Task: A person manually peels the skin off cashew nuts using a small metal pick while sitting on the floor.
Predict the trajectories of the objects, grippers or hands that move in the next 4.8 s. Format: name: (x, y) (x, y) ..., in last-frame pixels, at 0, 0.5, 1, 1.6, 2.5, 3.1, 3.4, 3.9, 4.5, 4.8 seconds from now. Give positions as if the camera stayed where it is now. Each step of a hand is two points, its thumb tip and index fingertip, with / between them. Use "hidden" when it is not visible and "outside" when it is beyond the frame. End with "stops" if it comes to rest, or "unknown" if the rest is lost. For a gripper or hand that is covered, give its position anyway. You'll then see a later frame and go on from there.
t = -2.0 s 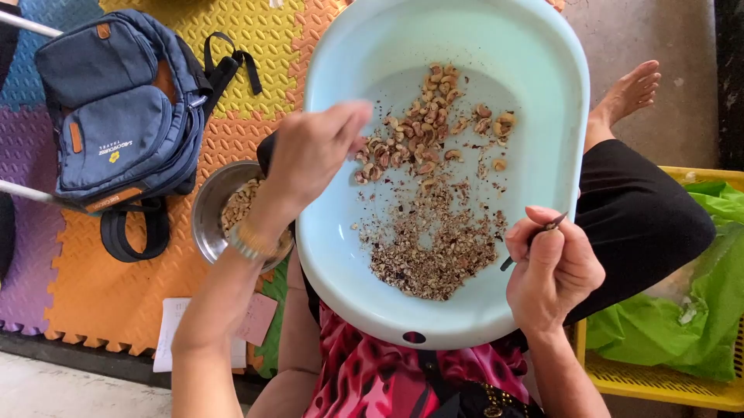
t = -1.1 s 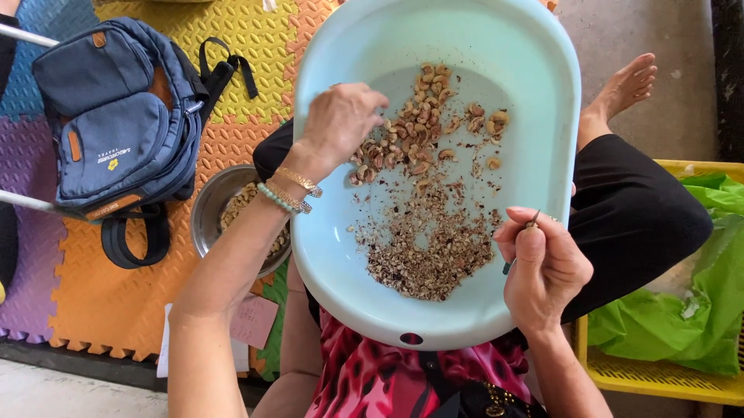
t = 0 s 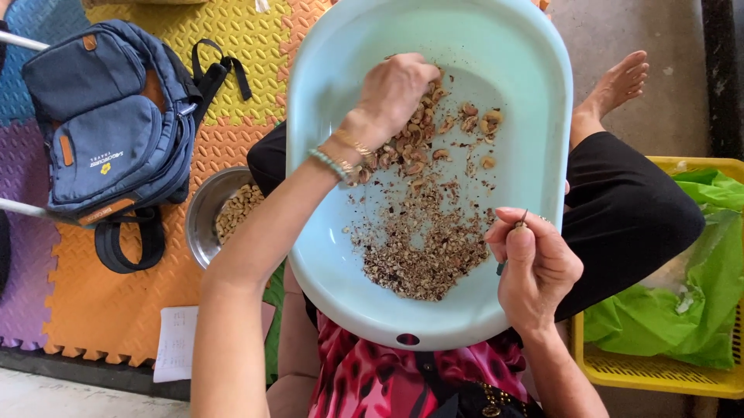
small black-handled peeling knife: (520, 225) (529, 229) (525, 225) (495, 189) (404, 224) (399, 226) (395, 232) stops
cashew nut: hidden hidden hidden (414, 106) (374, 229) (361, 206) (369, 212) (373, 213) stops
left hand: (415, 81)/(424, 87) (431, 66)/(421, 70) (408, 79)/(412, 77) (412, 101)/(420, 102) (379, 249)/(379, 213) (363, 223)/(366, 190) (367, 229)/(373, 196) (368, 230)/(374, 202) (374, 235)/(375, 203) (376, 237)/(376, 204)
right hand: (522, 228)/(502, 216) (530, 229)/(509, 218) (527, 228)/(506, 214) (491, 196)/(478, 183) (382, 222)/(383, 216) (408, 233)/(393, 220) (400, 235)/(387, 222) stops

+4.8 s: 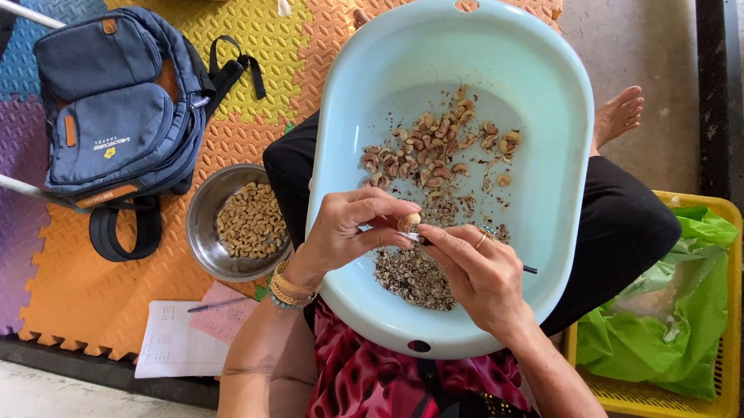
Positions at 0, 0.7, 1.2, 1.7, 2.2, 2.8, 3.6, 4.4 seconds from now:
small black-handled peeling knife: (424, 240) (423, 235) (443, 230) (425, 239) (423, 245) (419, 245) (414, 251) (416, 244)
cashew nut: (409, 222) (409, 221) (405, 221) (406, 222) (403, 228) (402, 233) stops
left hand: (410, 241)/(415, 209) (410, 242)/(410, 209) (406, 243)/(408, 210) (413, 246)/(411, 208) (406, 253)/(407, 218) (407, 258)/(405, 223) stops
right hand: (430, 243)/(420, 227) (437, 237)/(424, 225) (454, 232)/(443, 220) (433, 242)/(421, 228) (433, 248)/(418, 236) (434, 248)/(419, 235) (427, 251)/(413, 239) (425, 245)/(413, 233)

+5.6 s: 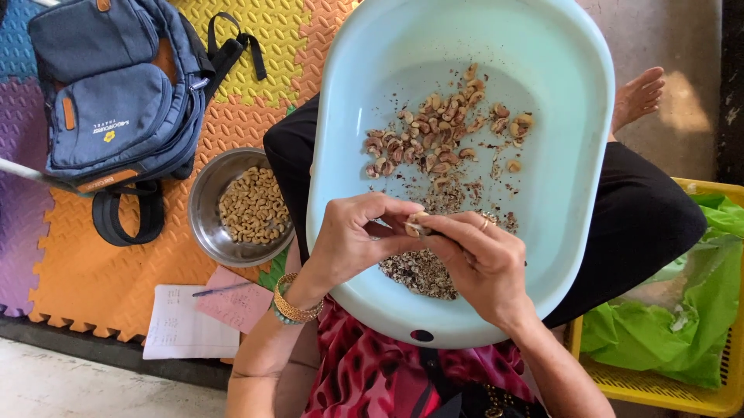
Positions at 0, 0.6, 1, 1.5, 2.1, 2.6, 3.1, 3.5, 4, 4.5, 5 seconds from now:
right hand: (431, 232)/(422, 222) (433, 241)/(426, 229) (435, 237)/(428, 225) (438, 230)/(433, 223) (451, 223)/(441, 212) (450, 225)/(443, 217) (445, 232)/(438, 222) (441, 234)/(435, 226) (441, 230)/(434, 221) (444, 229)/(431, 218) (438, 235)/(431, 227)

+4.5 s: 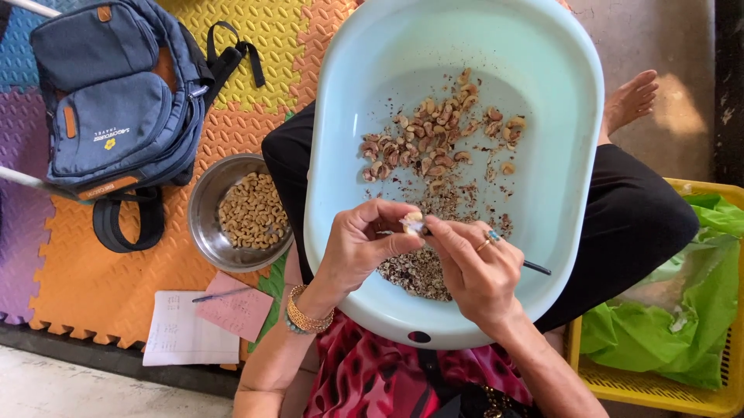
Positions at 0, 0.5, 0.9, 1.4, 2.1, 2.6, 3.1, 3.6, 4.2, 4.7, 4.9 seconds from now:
small black-handled peeling knife: (427, 231) (428, 236) (426, 234) (425, 231) (441, 223) (424, 236) (427, 235) (424, 230) (429, 233) (427, 231) (445, 220)
right hand: (438, 231)/(425, 220) (432, 237)/(425, 229) (433, 236)/(424, 226) (433, 231)/(424, 220) (452, 225)/(437, 212) (430, 238)/(423, 228) (432, 235)/(425, 227) (434, 230)/(425, 220) (434, 234)/(427, 226) (436, 233)/(428, 223) (454, 224)/(445, 211)

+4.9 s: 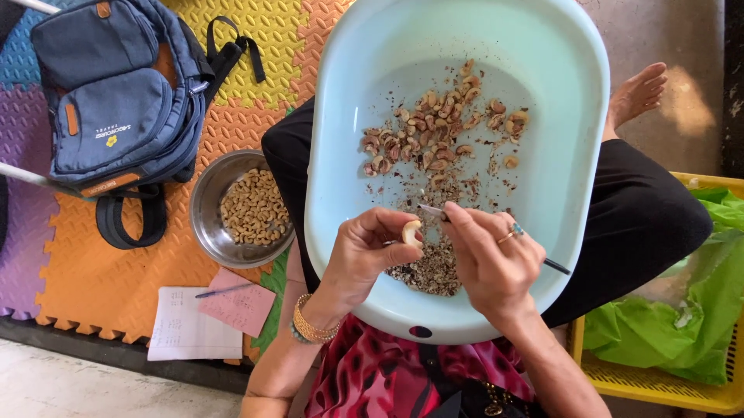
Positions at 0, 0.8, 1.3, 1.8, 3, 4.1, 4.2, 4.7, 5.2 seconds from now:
small black-handled peeling knife: (445, 216) (446, 226) (438, 234) (433, 236) (450, 225) (442, 231) (439, 233) (438, 234) (443, 226)
cashew nut: (410, 231) (417, 232) (411, 223) (412, 222) (411, 212) (420, 211) (421, 210) (422, 215) (421, 219)
left hand: (422, 254)/(415, 219) (417, 247)/(423, 219) (410, 238)/(416, 209) (411, 238)/(415, 209) (399, 217)/(416, 205) (411, 224)/(420, 213) (410, 223)/(420, 211) (410, 221)/(424, 213) (419, 234)/(427, 216)
right hand: (455, 220)/(445, 207) (431, 224)/(429, 217) (440, 236)/(427, 220) (437, 238)/(426, 224) (452, 227)/(441, 213) (445, 233)/(433, 221) (441, 235)/(432, 221) (442, 237)/(433, 221) (447, 227)/(436, 212)

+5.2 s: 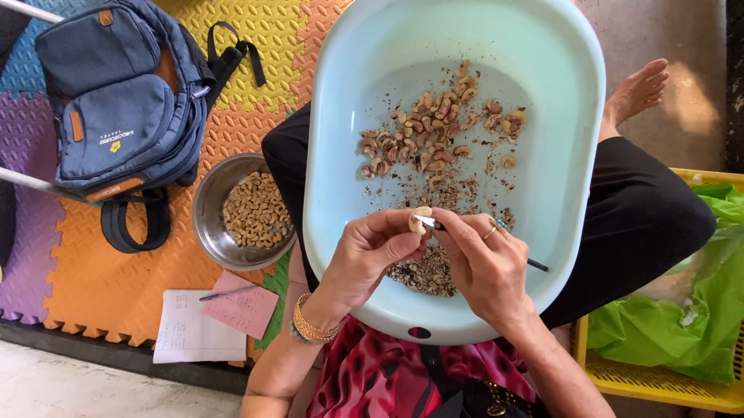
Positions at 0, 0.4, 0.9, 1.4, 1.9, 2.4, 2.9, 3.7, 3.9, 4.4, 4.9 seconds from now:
small black-handled peeling knife: (439, 226) (436, 229) (431, 231) (428, 231) (444, 218) (430, 232) (442, 221) (438, 220) (492, 237) (543, 214) (555, 205)
cashew nut: (418, 219) (419, 215) (415, 214) (413, 216) (412, 225) (410, 215) (413, 226) (411, 228) (317, 213) hidden hidden
left hand: (416, 235)/(424, 216) (413, 235)/(419, 218) (411, 231)/(411, 218) (410, 232)/(408, 223) (410, 237)/(416, 229) (404, 234)/(410, 219) (410, 242)/(416, 230) (411, 242)/(415, 224) (318, 224)/(323, 208) (224, 186)/(225, 184) (429, 84)/(436, 81)
right hand: (444, 227)/(432, 212) (442, 232)/(430, 215) (437, 235)/(426, 218) (435, 233)/(426, 218) (449, 225)/(438, 209) (434, 235)/(425, 220) (449, 225)/(435, 210) (430, 228)/(418, 221) (492, 208)/(476, 194) (552, 197)/(540, 179) (557, 204)/(542, 189)

